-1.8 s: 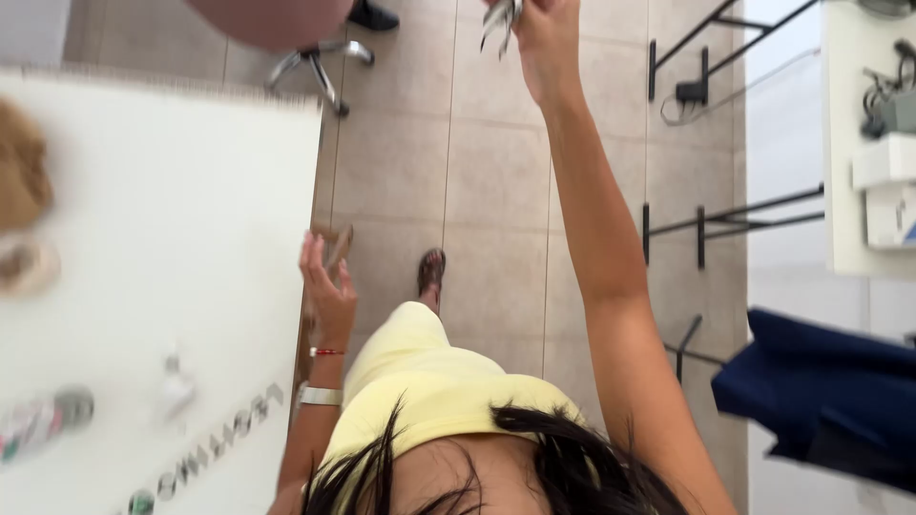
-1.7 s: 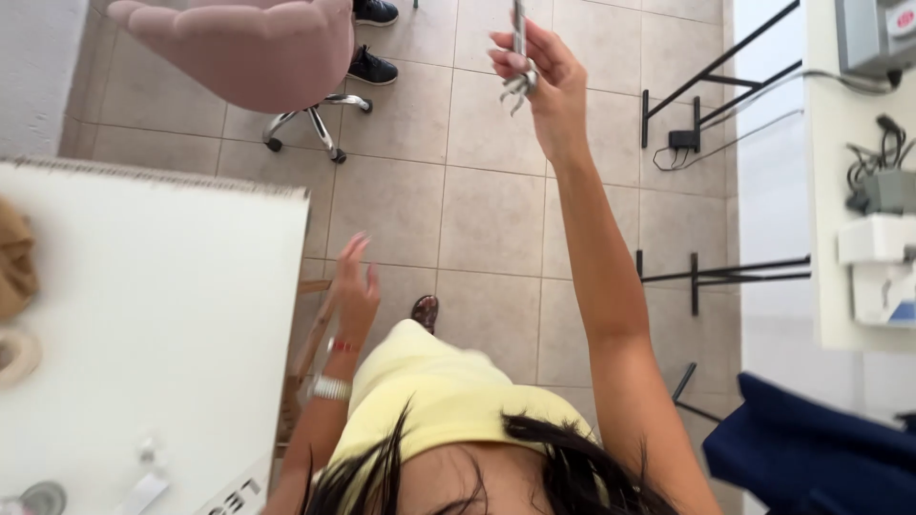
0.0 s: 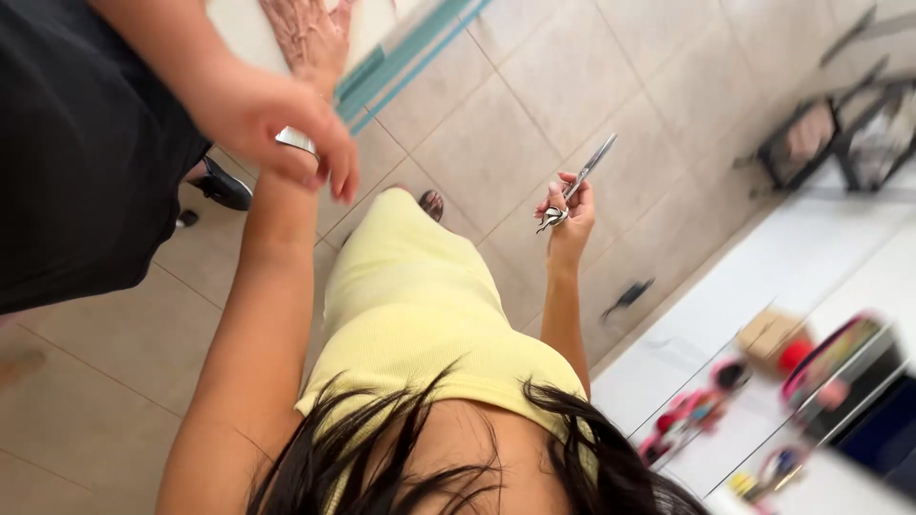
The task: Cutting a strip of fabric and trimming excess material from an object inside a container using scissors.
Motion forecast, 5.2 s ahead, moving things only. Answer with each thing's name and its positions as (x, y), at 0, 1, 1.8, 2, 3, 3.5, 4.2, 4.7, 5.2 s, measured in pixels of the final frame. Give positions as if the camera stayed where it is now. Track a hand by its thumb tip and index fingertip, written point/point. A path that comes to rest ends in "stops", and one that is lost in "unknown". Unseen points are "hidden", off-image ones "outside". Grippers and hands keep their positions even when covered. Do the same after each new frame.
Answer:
silver scissors with striped ribbon: (578, 180) outside outside outside outside outside outside outside outside
right hand: (553, 186)/(563, 179) outside outside outside outside outside outside outside outside

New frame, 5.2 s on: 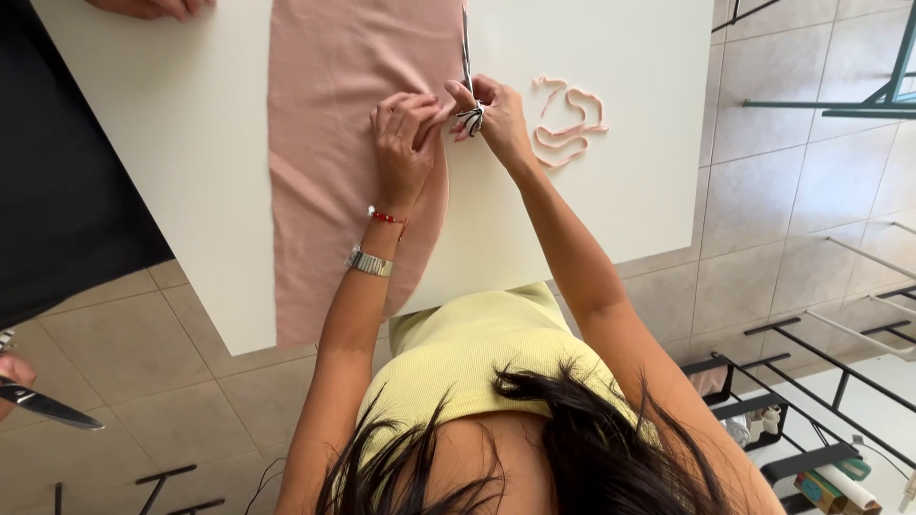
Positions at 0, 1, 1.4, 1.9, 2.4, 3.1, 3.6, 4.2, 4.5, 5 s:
silver scissors with striped ribbon: (468, 79) (470, 64) (470, 67) (471, 47) (475, 54) (480, 37) (481, 17) (550, 67) (414, 79) (174, 257)
left hand: (443, 113)/(439, 108) (447, 115)/(446, 110) (448, 114)/(446, 112) (447, 116)/(447, 113) (448, 115)/(446, 113) (449, 116)/(448, 112) (449, 114)/(449, 109) (455, 112)/(446, 107) (434, 150)/(450, 136) (440, 242)/(430, 225)
right hand: (447, 83)/(456, 106) (441, 63)/(473, 95) (442, 64)/(473, 99) (443, 45)/(472, 82) (446, 57)/(474, 87) (451, 44)/(479, 75) (451, 23)/(493, 52) (505, 81)/(520, 79) (407, 129)/(396, 61) (210, 292)/(175, 259)

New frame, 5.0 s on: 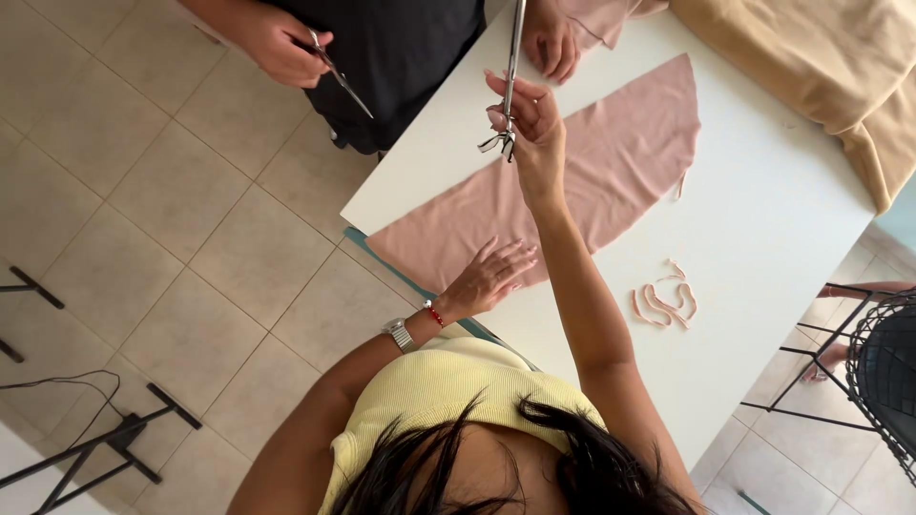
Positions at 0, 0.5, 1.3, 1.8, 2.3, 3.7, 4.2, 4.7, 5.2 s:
silver scissors with striped ribbon: (510, 83) (491, 113) (484, 111) (451, 67) (440, 69) hidden hidden hidden hidden
large steel tailor's shears: (332, 69) (332, 69) hidden hidden (379, 120) (589, 491) (479, 477) outside outside
left hand: (520, 284)/(536, 259) (372, 148)/(329, 125) (339, 66)/(346, 53) unknown
right hand: (491, 114)/(506, 85) (479, 121)/(494, 96) (485, 150)/(487, 90) (445, 69)/(459, 36) (445, 73)/(479, 43) outside/(540, 470) (435, 512)/(453, 461) outside/(289, 502) outside

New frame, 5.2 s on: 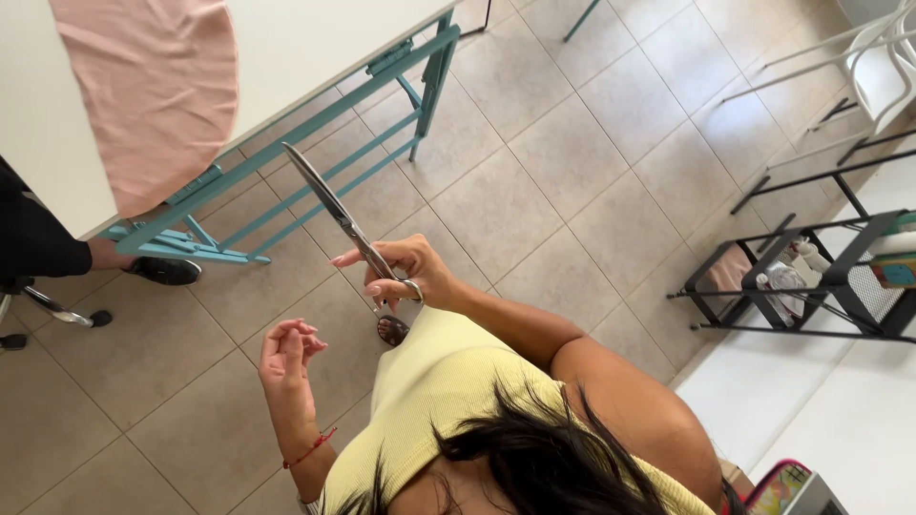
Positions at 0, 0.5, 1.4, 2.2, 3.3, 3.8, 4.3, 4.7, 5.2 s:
large steel tailor's shears: (355, 233) (379, 221) (346, 236) (188, 390) outside outside outside hidden outside
left hand: (292, 335)/(297, 326) (320, 332)/(308, 336) (327, 353)/(310, 351) (293, 447)/(295, 442) outside outside outside outside outside
right hand: (365, 292)/(343, 262) (378, 276)/(357, 245) (383, 284)/(346, 262) (244, 425)/(195, 413) outside outside outside unknown

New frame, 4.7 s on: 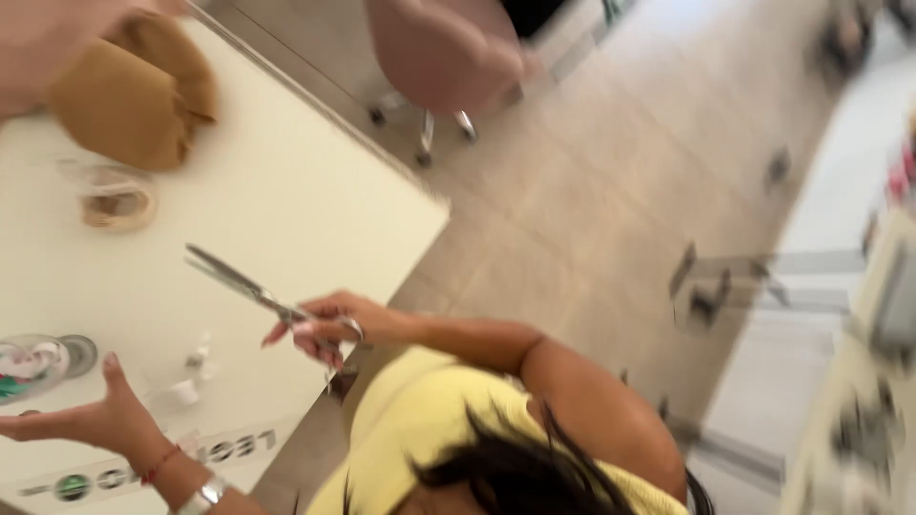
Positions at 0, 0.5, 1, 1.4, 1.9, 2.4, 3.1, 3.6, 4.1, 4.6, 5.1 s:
large steel tailor's shears: (279, 308) (291, 321) (324, 338) (314, 330) (331, 339) (338, 330) (342, 331) (334, 324) (360, 333) (345, 245) (326, 247)
glass jar of ribbons: (29, 366) (106, 353) (213, 321) (262, 324) (249, 318) (258, 308) (266, 301) (262, 294) (244, 280) (282, 319) (246, 305)
left hand: (105, 361)/outside (79, 369)/(80, 354) (259, 304)/(167, 319) (307, 310)/(233, 319) (285, 303)/(219, 314) (294, 302)/(224, 300) (302, 291)/(231, 292) (299, 288)/(229, 289) (291, 276)/(202, 277) (324, 306)/(236, 302) (283, 292)/(183, 292)
right hand: (294, 331)/(270, 345) (306, 337)/(282, 360) (346, 354)/(318, 376) (336, 332)/(304, 365) (349, 351)/(340, 377) (356, 343)/(343, 363) (349, 355)/(346, 371) (343, 348)/(338, 366) (365, 375)/(368, 371) (303, 280)/(330, 269) (303, 295)/(323, 270)

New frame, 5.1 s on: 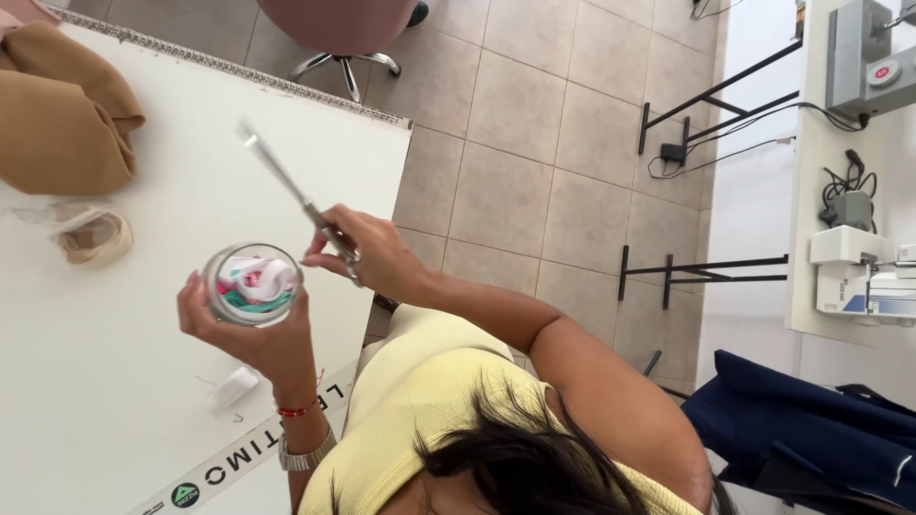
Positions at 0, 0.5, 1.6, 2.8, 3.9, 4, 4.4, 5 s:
large steel tailor's shears: (315, 216) (337, 287) (335, 287) (341, 301) (346, 282) (356, 278) (379, 256) (421, 247)
glass jar of ribbons: (255, 285) (250, 279) (270, 290) (262, 292) (284, 280) (289, 275) (327, 252) (357, 231)
left hand: (286, 270)/(192, 284) (282, 263)/(198, 277) (301, 279)/(229, 286) (292, 282)/(224, 286) (312, 271)/(250, 274) (319, 268)/(262, 269) (350, 246)/(297, 245) (385, 234)/(333, 228)
right hand: (306, 266)/(319, 239) (356, 295)/(348, 326) (356, 299)/(350, 330) (357, 314)/(348, 337) (373, 289)/(354, 325) (385, 283)/(364, 320) (411, 267)/(381, 302) (447, 264)/(429, 288)

